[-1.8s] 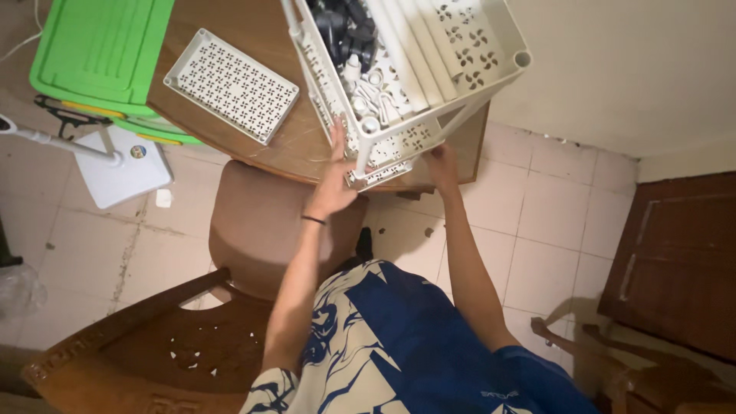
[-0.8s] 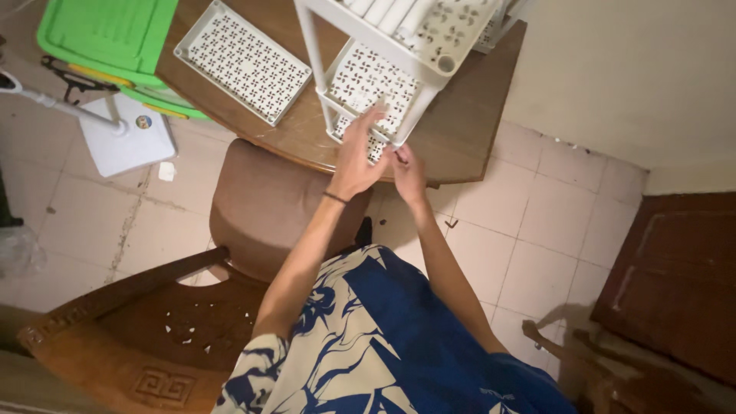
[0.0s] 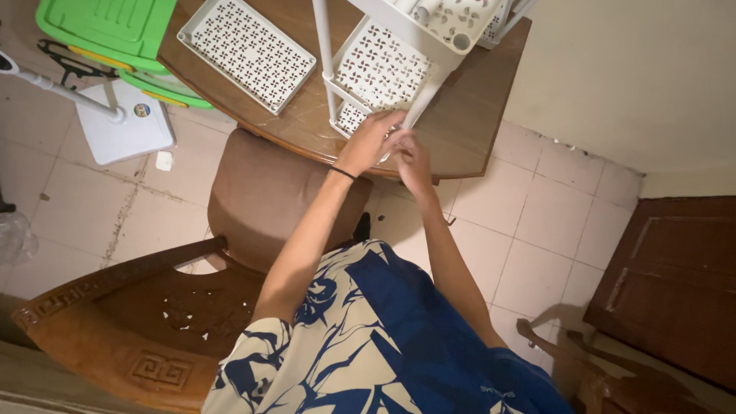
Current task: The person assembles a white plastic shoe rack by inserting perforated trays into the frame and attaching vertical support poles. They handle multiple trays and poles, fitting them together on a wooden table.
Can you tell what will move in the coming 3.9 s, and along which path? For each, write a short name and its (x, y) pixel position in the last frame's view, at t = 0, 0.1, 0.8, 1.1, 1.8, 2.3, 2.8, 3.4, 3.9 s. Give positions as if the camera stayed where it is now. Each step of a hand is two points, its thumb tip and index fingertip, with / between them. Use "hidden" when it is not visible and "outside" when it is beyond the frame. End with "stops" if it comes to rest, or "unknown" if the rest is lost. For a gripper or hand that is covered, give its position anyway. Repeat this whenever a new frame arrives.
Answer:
white plastic tiered rack: (391, 58) (392, 59) (393, 61) (394, 60) (393, 47) (418, 62) (411, 47) (412, 63) (411, 71)
left hand: (410, 132)/(403, 122) (410, 133)/(406, 118) (398, 139)/(404, 120) (396, 139)/(405, 119) (394, 143)/(395, 124) (366, 161)/(368, 142) (305, 82)/(266, 56) (468, 141)/(465, 133) (460, 149)/(466, 132)
right hand: (395, 151)/(393, 141) (412, 140)/(403, 127) (414, 124)/(393, 122) (413, 130)/(396, 123) (433, 129)/(430, 117) (478, 80)/(494, 58) (456, 125)/(462, 112) (454, 148)/(452, 145) (451, 155)/(452, 146)

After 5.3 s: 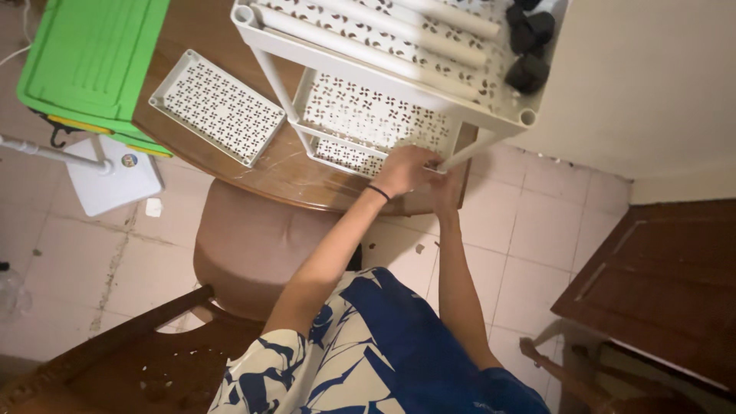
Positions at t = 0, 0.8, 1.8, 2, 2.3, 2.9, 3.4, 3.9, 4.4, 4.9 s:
white plastic tiered rack: (385, 80) (391, 77) (394, 65) (403, 67) (395, 70) (377, 60) (377, 83) (389, 119) (400, 127) (403, 90)
left hand: (440, 178)/(439, 165) (440, 173)/(444, 155) (432, 176)/(428, 168) (433, 172)/(443, 143) (441, 176)/(444, 151) (293, 127)/(263, 107) (326, 156)/(297, 129) (354, 184)/(331, 148) (347, 134)/(347, 136) (367, 131)/(348, 130)
right hand: (450, 162)/(434, 154) (437, 160)/(438, 147) (458, 161)/(442, 153) (456, 162)/(437, 160) (453, 160)/(440, 148) (423, 182)/(449, 165) (446, 141)/(462, 128) (404, 177)/(399, 167) (380, 172)/(373, 163) (389, 165)/(374, 157)

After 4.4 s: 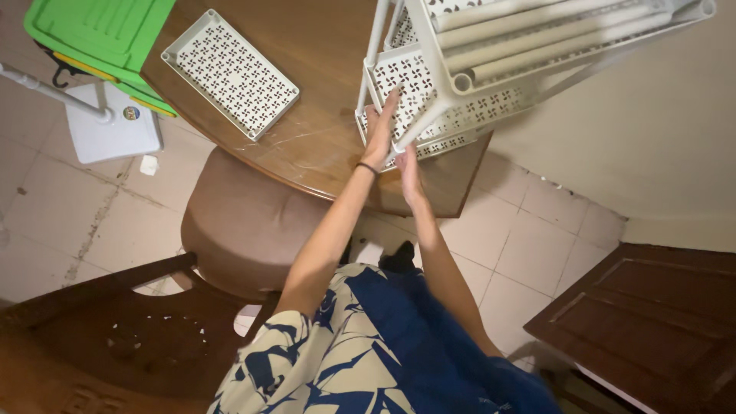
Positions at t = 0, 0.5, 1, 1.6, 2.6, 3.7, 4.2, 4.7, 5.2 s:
white plastic tiered rack: (483, 75) (490, 37) (500, 8) (495, 37) (443, 72) (443, 72) (443, 72) (443, 72) (454, 87)
white perforated tray: (230, 75) (230, 75) (230, 75) (230, 75) (230, 75) (254, 74) (250, 88) (258, 99) (258, 99)
left hand: (395, 94)/(388, 100) (412, 96)/(391, 94) (411, 95)/(391, 92) (413, 101)/(392, 90) (292, 66)/(298, 72) (289, 164)/(283, 151) (295, 169)/(288, 136) (354, 130)/(321, 99) (355, 97)/(353, 90)
right hand: (412, 143)/(403, 135) (421, 138)/(406, 129) (419, 141)/(407, 127) (428, 154)/(423, 157) (432, 174)/(427, 175) (419, 182)/(415, 178) (548, 30)/(544, 10) (612, 3)/outside (605, 171)/(591, 170)

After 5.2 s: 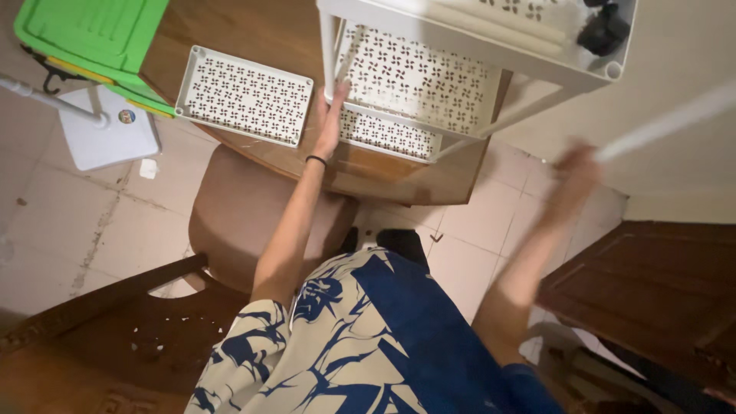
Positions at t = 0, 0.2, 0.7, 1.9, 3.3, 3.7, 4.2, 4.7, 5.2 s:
white perforated tray: (245, 97) (245, 97) (245, 97) (241, 111) (297, 151) (334, 169) (375, 202) (328, 189) (305, 193)
white plastic pole: (655, 127) (485, 160) (471, 142) (485, 169) (384, 185) (422, 181) (398, 192) (383, 186) (375, 180)
left hand: (343, 89)/(341, 83) (341, 91)/(335, 83) (343, 81)/(340, 76) (310, 151)/(283, 135) (277, 190)/(253, 176) (288, 187)/(272, 168) (331, 200)/(311, 177) (305, 170)/(302, 154) (301, 185)/(293, 156)
right hand: (595, 146)/(581, 146) (464, 159)/(486, 143) (446, 136)/(446, 133) (456, 163)/(449, 169) (402, 193)/(402, 187) (434, 190)/(443, 185) (418, 204)/(424, 202) (412, 225)/(414, 214) (405, 220)/(402, 217)

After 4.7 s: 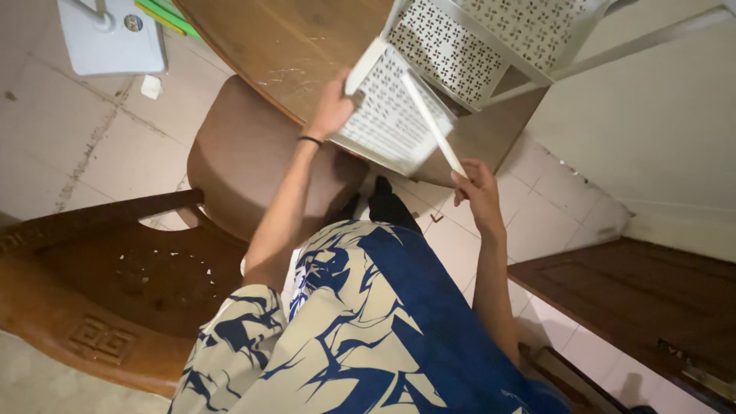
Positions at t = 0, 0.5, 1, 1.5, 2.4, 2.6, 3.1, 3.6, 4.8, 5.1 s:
white perforated tray: (391, 109) (372, 103) (370, 114) (369, 112) (364, 111) (363, 112) (366, 110) (369, 119) (383, 104) (379, 112)
white plastic pole: (435, 129) (431, 118) (434, 117) (434, 119) (431, 114) (434, 122) (434, 126) (440, 119) (447, 122) (445, 115)
left hand: (360, 93)/(360, 76) (356, 105)/(355, 72) (410, 60)/(413, 40) (398, 60)/(396, 58) (395, 62)/(388, 62) (398, 61)/(389, 49) (398, 69)/(396, 65) (403, 66)/(397, 59) stops
right hand: (456, 174)/(459, 165) (453, 166)/(447, 165) (456, 167)/(450, 163) (455, 155)/(453, 146) (458, 137)/(458, 155) (458, 140)/(452, 156) (457, 142)/(465, 167) (460, 134)/(479, 161) (450, 114)/(465, 142) (452, 111)/(470, 137)

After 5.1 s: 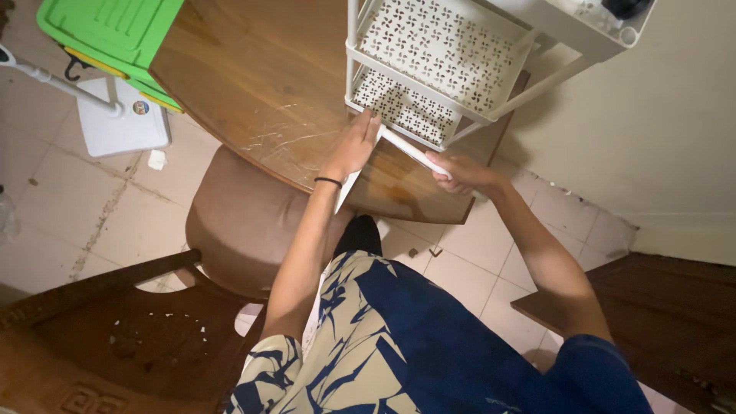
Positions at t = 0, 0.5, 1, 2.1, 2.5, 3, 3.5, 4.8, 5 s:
white perforated tray: (358, 168) (354, 170) (358, 176) (360, 179) (360, 180) (357, 178) (360, 179) (371, 181) (404, 162)
white plastic pole: (423, 159) (419, 156) (433, 175) (426, 163) (424, 161) (434, 174) (430, 163) (253, 176) (295, 197)
left hand: (377, 118)/(372, 113) (374, 118)/(371, 117) (396, 136)/(383, 126) (381, 158)/(381, 116) (384, 157)/(382, 116) (381, 156)/(382, 123) (380, 155)/(376, 119) (291, 169)/(287, 133) (252, 168)/(250, 136)
right hand: (430, 154)/(451, 176) (427, 158)/(448, 181) (423, 158)/(431, 181) (425, 160)/(444, 181) (423, 159)/(437, 182) (429, 162)/(444, 185) (431, 159)/(447, 186) (436, 175)/(432, 168) (469, 163)/(472, 151)

